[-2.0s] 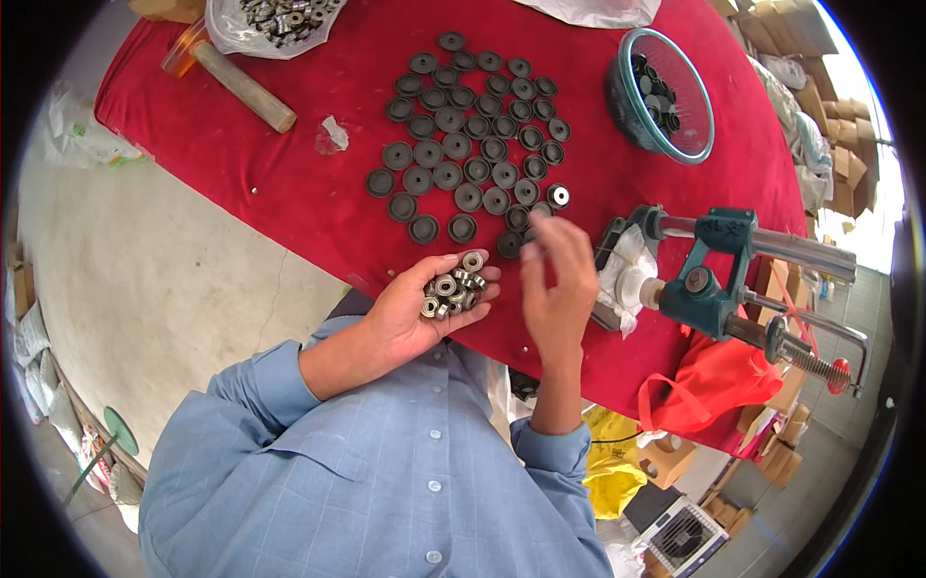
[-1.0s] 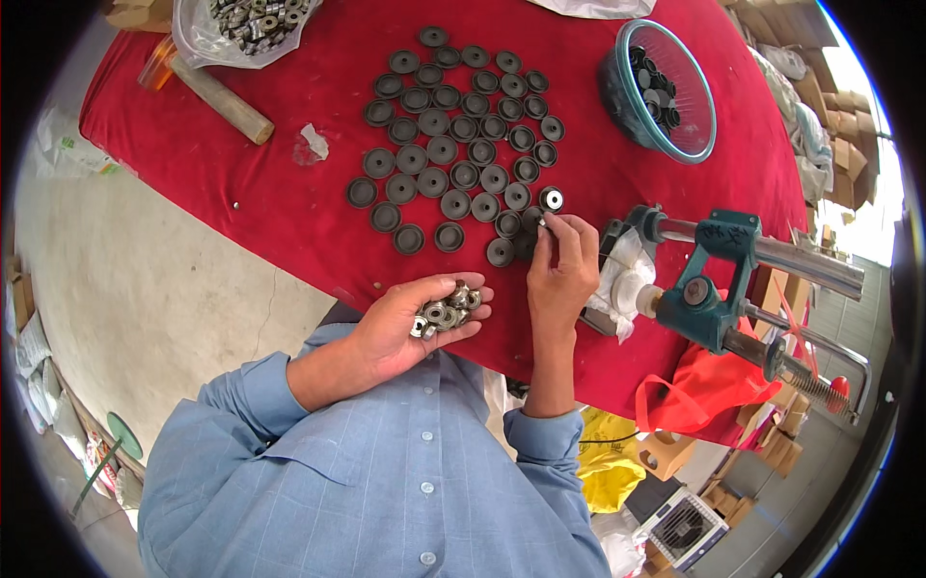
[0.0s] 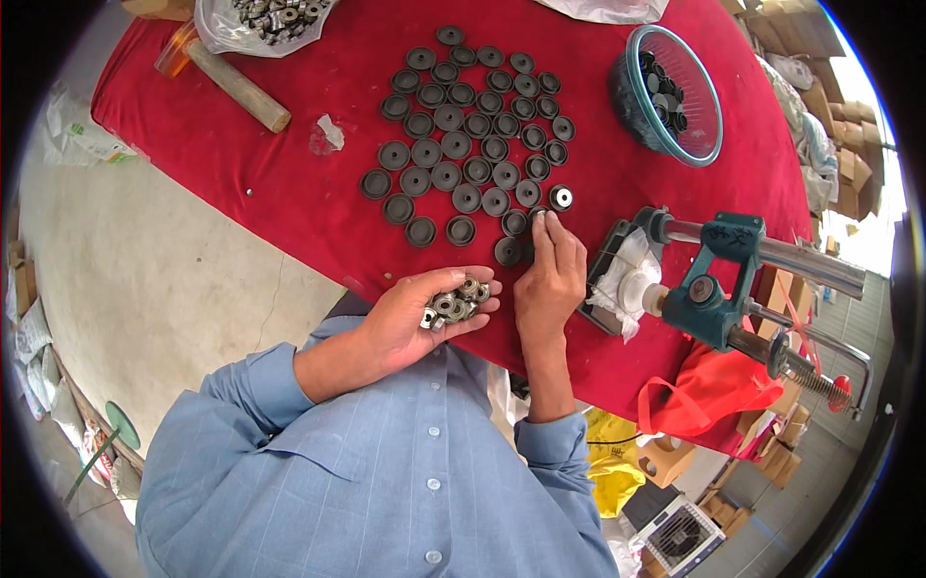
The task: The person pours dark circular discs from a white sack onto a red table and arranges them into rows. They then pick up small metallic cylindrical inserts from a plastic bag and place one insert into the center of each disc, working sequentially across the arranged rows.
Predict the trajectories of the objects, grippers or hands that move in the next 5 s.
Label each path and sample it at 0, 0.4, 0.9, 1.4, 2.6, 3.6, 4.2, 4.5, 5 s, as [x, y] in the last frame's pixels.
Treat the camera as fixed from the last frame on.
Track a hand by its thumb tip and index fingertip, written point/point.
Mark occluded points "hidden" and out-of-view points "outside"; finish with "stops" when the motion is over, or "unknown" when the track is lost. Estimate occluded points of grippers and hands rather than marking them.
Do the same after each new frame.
handful of metal inserts: [454, 303] [455, 297] [451, 300] [450, 303] [451, 300] [434, 312] [424, 302] stops
round metal insert: hidden hidden [491, 290] [534, 248] [534, 250] hidden [530, 251] stops
left hand: [457, 272]/[486, 271] [452, 267]/[483, 262] [453, 268]/[483, 266] [455, 272]/[485, 273] [453, 269]/[484, 267] [434, 274]/[470, 283] [421, 266]/[460, 271] stops
right hand: [542, 251]/[540, 215] [502, 292]/[505, 261] [500, 293]/[504, 267] [535, 266]/[539, 243] [526, 289]/[532, 250] [506, 266]/[513, 250] [507, 284]/[507, 252] [474, 299]/[482, 266] [489, 270]/[502, 251]

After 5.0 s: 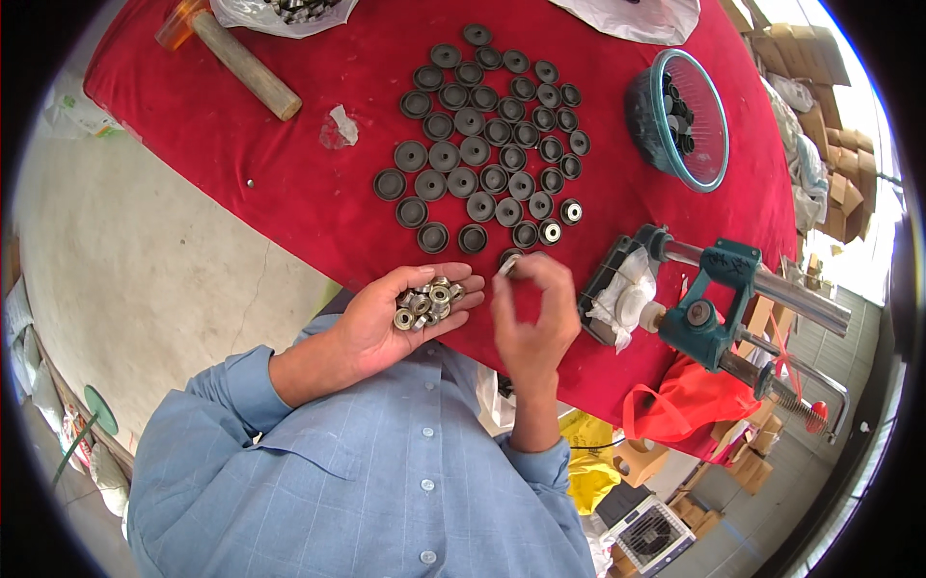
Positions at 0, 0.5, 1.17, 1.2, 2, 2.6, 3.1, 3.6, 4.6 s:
round metal insert: [506, 266] [512, 216] [500, 216] stops
round metal insert: hidden hidden hidden hidden [463, 291] [541, 201] [546, 205] [538, 207] [536, 208]
right hand: [495, 279]/[512, 263] [510, 228]/[516, 213] [508, 245]/[503, 219] [507, 245]/[504, 221] [470, 295]/[469, 269] [541, 221]/[544, 201] [544, 248]/[548, 206] [539, 254]/[541, 212] [455, 308]/[454, 285]

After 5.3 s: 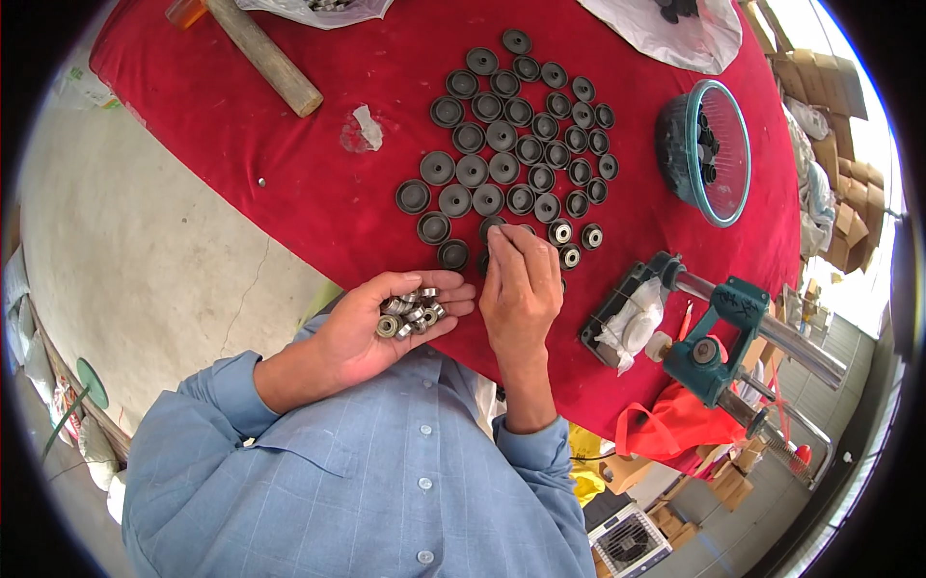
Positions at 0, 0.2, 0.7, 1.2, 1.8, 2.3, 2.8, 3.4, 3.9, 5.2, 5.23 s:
round metal insert: hidden hidden hidden [440, 300] [497, 205] [493, 201] stops
round metal insert: hidden hidden hidden hidden hidden hidden hidden [469, 242] [456, 201] stops
round metal insert: hidden hidden hidden hidden hidden hidden hidden hidden hidden [436, 237] [447, 217]
left hand: [412, 272]/[455, 278] [415, 273]/[457, 279] [415, 275]/[459, 278] [411, 273]/[456, 271] [420, 274]/[464, 285] [419, 275]/[463, 288] [402, 267]/[453, 269] [402, 271]/[442, 282] [405, 264]/[438, 287] [402, 257]/[452, 278] [404, 258]/[454, 280]
right hand: [496, 252]/[495, 229] [501, 252]/[500, 228] [493, 274]/[492, 242] [444, 314]/[449, 276] [500, 218]/[504, 201] [497, 232]/[494, 204] [498, 247]/[495, 215] [470, 256]/[473, 238] [465, 223]/[460, 204] [439, 257]/[433, 237] [450, 235]/[447, 214]

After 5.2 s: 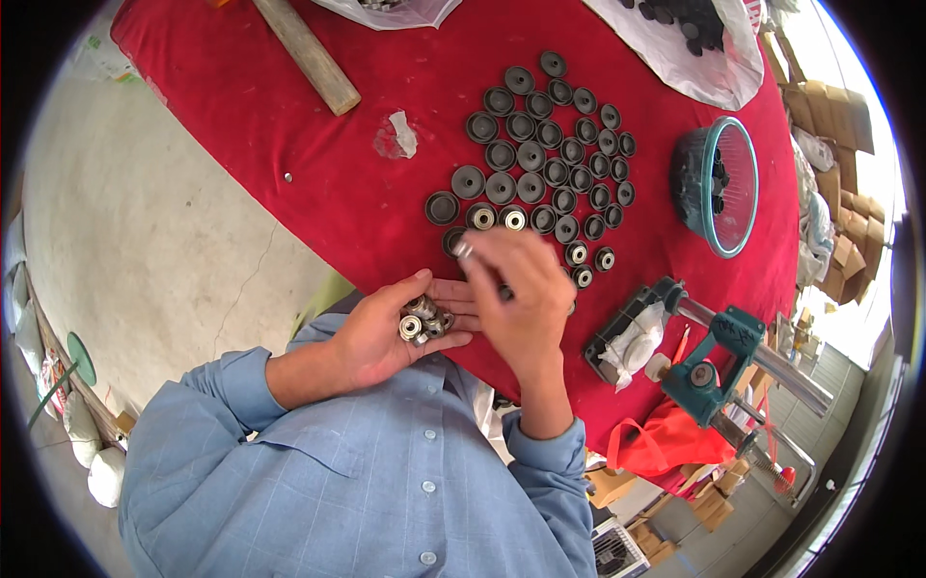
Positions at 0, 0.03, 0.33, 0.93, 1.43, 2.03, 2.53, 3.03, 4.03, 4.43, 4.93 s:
round metal insert: [462, 249] [474, 230] [467, 182] stops
round metal insert: hidden hidden hidden hidden hidden [509, 217] [499, 189] stops
round metal insert: hidden hidden hidden hidden hidden hidden hidden hidden [540, 219] [531, 187] [527, 188]
right hand: [460, 268]/[457, 249] [472, 247]/[473, 227] [474, 192]/[477, 174] [488, 229]/[469, 187] [458, 312]/[454, 277] [512, 231]/[511, 208] [502, 223]/[500, 191] [504, 229]/[502, 192] [536, 229]/[542, 216] [531, 201]/[535, 183] [530, 222]/[527, 190]

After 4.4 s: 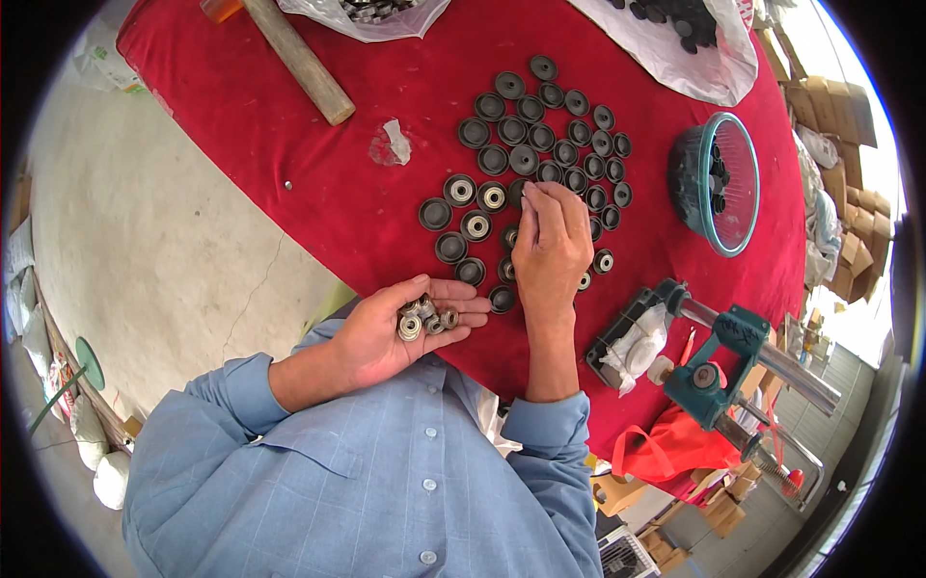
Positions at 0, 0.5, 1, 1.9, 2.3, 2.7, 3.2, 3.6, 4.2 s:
round metal insert: hidden hidden hidden [573, 250] [565, 227] stops
round metal insert: hidden hidden hidden hidden hidden hidden [439, 316] [636, 205] [622, 194]
right hand: [528, 205]/[530, 187] [528, 226]/[523, 194] [518, 226]/[520, 195] [571, 257]/[577, 246] [560, 245]/[564, 227] [561, 257]/[563, 225] [441, 330]/[447, 301] [630, 207]/[644, 201] [619, 219]/[620, 193]

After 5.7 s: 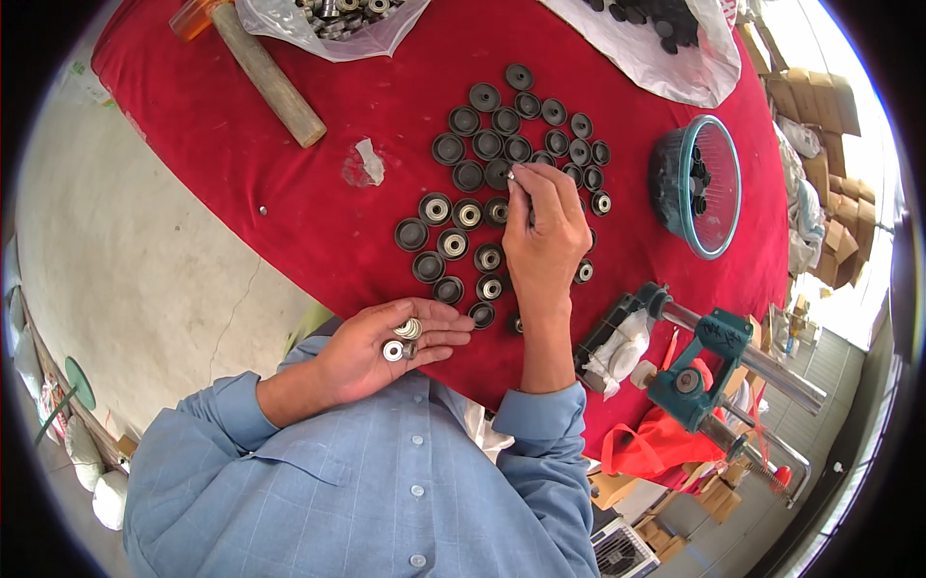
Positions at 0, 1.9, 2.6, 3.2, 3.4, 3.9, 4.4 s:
round metal insert: hidden [399, 322] [581, 150] [578, 152] [578, 154] [579, 149] [579, 157]
left hand: [409, 298]/[455, 314] [396, 284]/[438, 302] [412, 297]/[458, 317] [413, 299]/[460, 318] [411, 300]/[459, 320] [408, 282]/[462, 305] [389, 277]/[448, 302]
right hand: [515, 187]/[519, 171] [405, 332]/[408, 320] [585, 164]/[588, 148] [585, 183]/[580, 157] [584, 188]/[579, 157] [593, 181]/[586, 153] [412, 342]/[406, 315]

